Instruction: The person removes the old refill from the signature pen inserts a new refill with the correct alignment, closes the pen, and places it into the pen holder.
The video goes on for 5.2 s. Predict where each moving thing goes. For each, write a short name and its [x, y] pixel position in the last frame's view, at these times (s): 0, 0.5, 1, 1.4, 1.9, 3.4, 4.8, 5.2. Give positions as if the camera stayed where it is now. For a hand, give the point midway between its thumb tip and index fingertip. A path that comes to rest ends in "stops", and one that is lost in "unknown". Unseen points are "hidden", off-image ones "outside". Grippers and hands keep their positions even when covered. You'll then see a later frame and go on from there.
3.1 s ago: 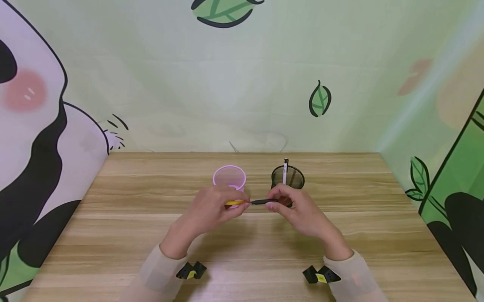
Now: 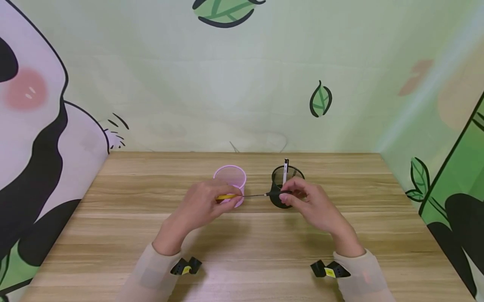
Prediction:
black pen grip section: [277, 193] [278, 193] [279, 192] [280, 192] [284, 191] [296, 203] [292, 211] [291, 213]
right hand: [276, 193] [277, 192] [278, 192] [278, 192] [280, 192] [291, 201] [288, 208] [287, 210]

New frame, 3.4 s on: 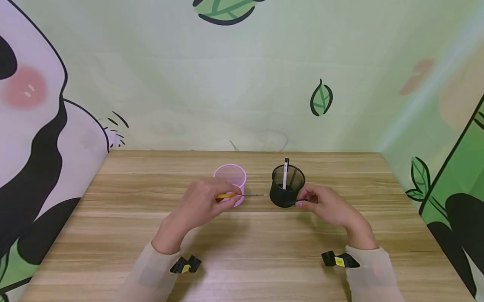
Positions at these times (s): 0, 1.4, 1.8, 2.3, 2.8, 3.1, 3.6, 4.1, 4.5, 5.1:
black pen grip section: [296, 202] [292, 210] [291, 212] stops
right hand: [291, 200] [288, 207] [287, 209] [288, 209] [287, 209] [288, 209] [288, 207] [291, 204] [292, 204] [286, 203]

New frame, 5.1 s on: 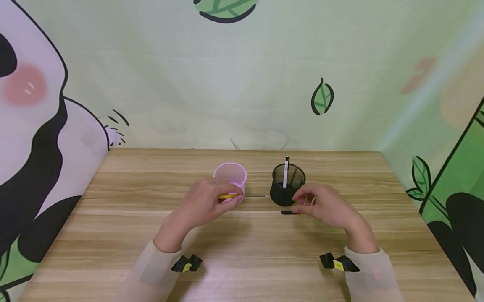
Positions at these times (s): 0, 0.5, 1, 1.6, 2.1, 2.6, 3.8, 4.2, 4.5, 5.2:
thin pen refill: [250, 195] [250, 196] [252, 198] [255, 202] [257, 203] [258, 202] [266, 197] stops
right hand: [286, 202] [280, 199] [273, 199] [266, 199] [267, 202] [269, 201] [278, 197] stops

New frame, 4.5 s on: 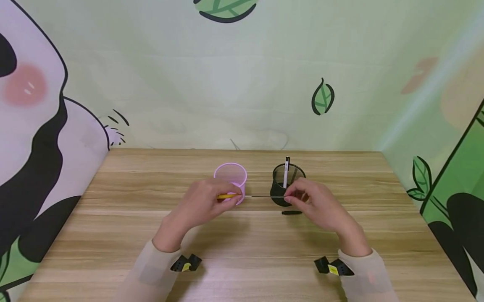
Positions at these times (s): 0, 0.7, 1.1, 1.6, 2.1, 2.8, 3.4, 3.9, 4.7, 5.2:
thin pen refill: [268, 196] [267, 199] [266, 200] [267, 202] [267, 208] [263, 214] [262, 218] [262, 221] stops
left hand: [238, 196] [238, 196] [237, 195] [233, 187] stops
right hand: [279, 196] [280, 198] [279, 198] [279, 200] [279, 203] [273, 209] [271, 212] [272, 215] [271, 215] [261, 210]

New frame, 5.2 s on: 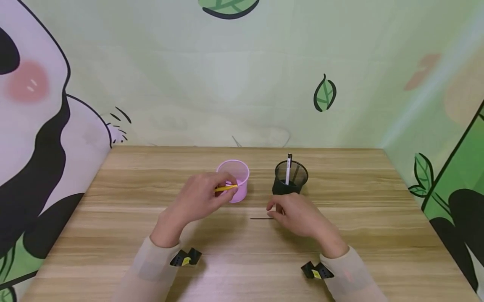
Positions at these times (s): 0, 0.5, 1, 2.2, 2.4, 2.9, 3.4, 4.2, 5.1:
thin pen refill: hidden hidden hidden hidden hidden hidden [237, 173] [244, 165] [261, 176]
right hand: [263, 207] [249, 188] [233, 175] [225, 180] [224, 179] [227, 177] [235, 168] [246, 161] [269, 172]

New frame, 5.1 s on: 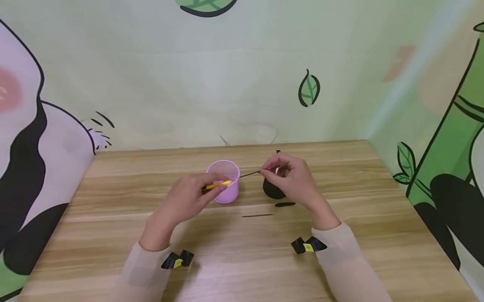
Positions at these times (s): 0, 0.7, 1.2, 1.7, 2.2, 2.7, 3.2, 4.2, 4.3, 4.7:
yellow pen barrel: [214, 185] [217, 188] [221, 189] [224, 192] [226, 193] [225, 194] stops
thin pen refill: [250, 174] [255, 182] [253, 185] [247, 190] [246, 190] [244, 193] [243, 195] stops
left hand: [226, 185] [227, 186] [232, 188] [234, 192] [236, 192] [237, 193] stops
right hand: [258, 170] [265, 179] [262, 183] [255, 188] [254, 188] [251, 191] [250, 193] [248, 195] [248, 195] [256, 190]

